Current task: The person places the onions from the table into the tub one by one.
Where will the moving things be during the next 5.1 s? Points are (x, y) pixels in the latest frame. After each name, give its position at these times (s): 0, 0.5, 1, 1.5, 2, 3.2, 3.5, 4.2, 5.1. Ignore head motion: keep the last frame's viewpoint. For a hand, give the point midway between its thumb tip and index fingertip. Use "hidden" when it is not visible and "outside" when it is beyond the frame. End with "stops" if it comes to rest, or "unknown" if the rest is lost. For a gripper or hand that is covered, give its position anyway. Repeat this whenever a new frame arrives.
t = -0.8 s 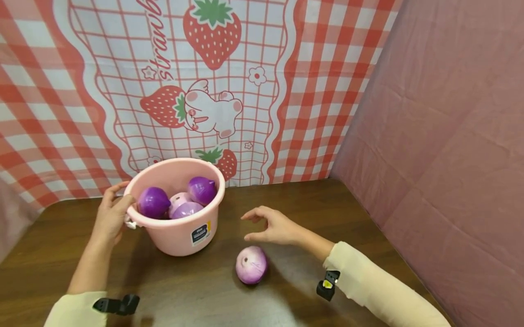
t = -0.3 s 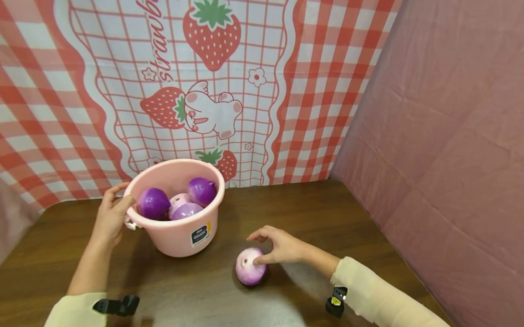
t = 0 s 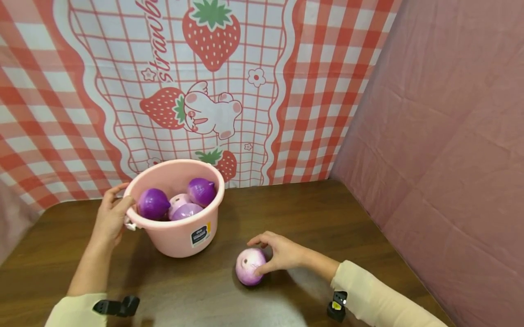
pale purple and white onion: (251, 267) (250, 267) (251, 262) (249, 249) (239, 231) (218, 204) (214, 200) (205, 190) (198, 180)
right hand: (257, 258) (256, 261) (257, 256) (255, 243) (246, 226) (226, 197) (222, 194) (214, 183) (205, 174)

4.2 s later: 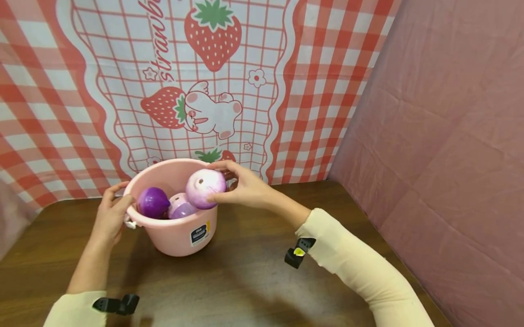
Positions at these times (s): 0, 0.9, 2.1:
pale purple and white onion: (206, 189) (198, 179) (185, 175)
right hand: (215, 182) (206, 173) (191, 169)

